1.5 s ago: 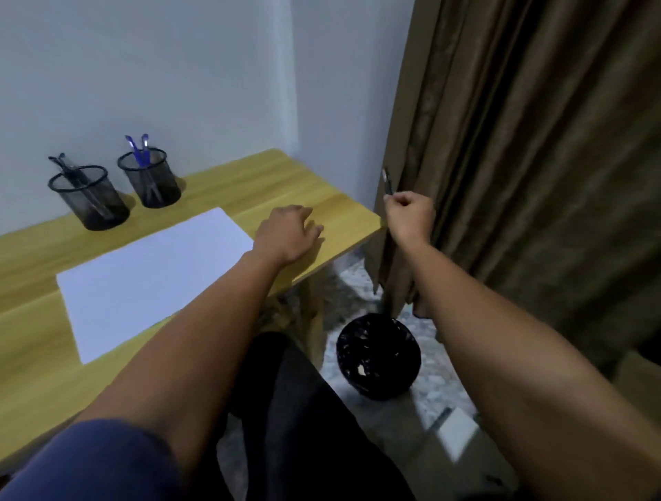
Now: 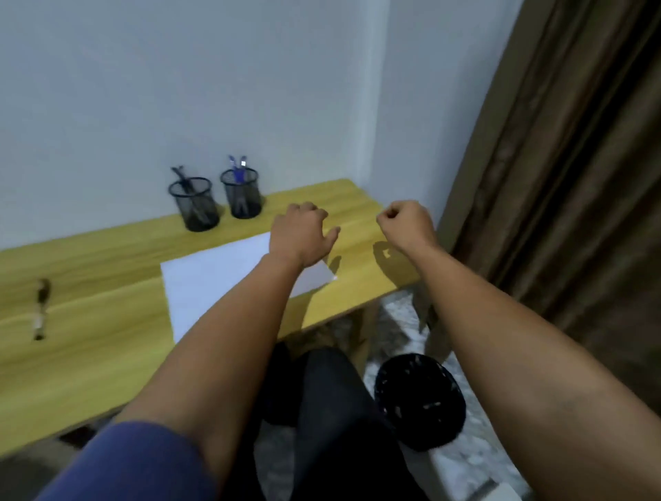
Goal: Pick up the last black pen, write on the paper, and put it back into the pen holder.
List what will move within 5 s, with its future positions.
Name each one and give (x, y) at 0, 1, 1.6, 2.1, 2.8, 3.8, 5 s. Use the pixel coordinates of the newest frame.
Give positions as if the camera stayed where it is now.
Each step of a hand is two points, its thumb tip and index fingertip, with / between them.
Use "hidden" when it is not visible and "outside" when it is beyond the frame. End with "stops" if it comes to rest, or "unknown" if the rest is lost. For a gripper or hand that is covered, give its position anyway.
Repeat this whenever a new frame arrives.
black pen: (41, 310) (12, 308) (23, 251) (134, 200) (260, 205) (260, 213) (261, 213)
black pen cap: (43, 288) (1, 289) outside (52, 267) (108, 274) hidden (87, 271)
left hand: (337, 229)/(323, 218) (12, 302)/(27, 290) (26, 258)/(29, 261) (122, 210)/(129, 244) (113, 283)/(111, 276) (175, 280)/(162, 265) (173, 281)/(162, 268)
right hand: (382, 219)/(382, 228) (23, 302)/(47, 305) (89, 247)/(94, 247) (175, 187)/(160, 202) (271, 209)/(259, 210) (251, 215)/(263, 230) (258, 227)/(269, 234)

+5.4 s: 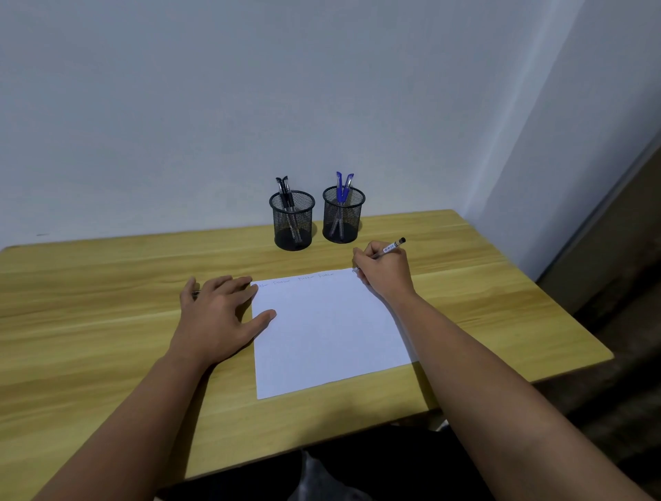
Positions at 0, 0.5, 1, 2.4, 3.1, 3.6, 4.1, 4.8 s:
black pen: (380, 254) (383, 251) (386, 250) (402, 245) (300, 255) (270, 265) (274, 269) (308, 255)
black pen cap: (194, 294) (195, 294) hidden hidden (212, 290) (222, 268) (231, 278) (280, 245)
left hand: (271, 314)/(257, 291) (271, 313)/(257, 289) (271, 314)/(257, 290) (271, 314)/(258, 292) (206, 296)/(211, 290) (211, 280)/(220, 265) (231, 286)/(238, 279) (272, 239)/(278, 243)
right hand: (359, 255)/(369, 271) (366, 256)/(377, 270) (367, 255)/(380, 268) (383, 248)/(388, 257) (288, 251)/(291, 257) (269, 261)/(269, 264) (272, 266)/(272, 270) (315, 257)/(315, 257)

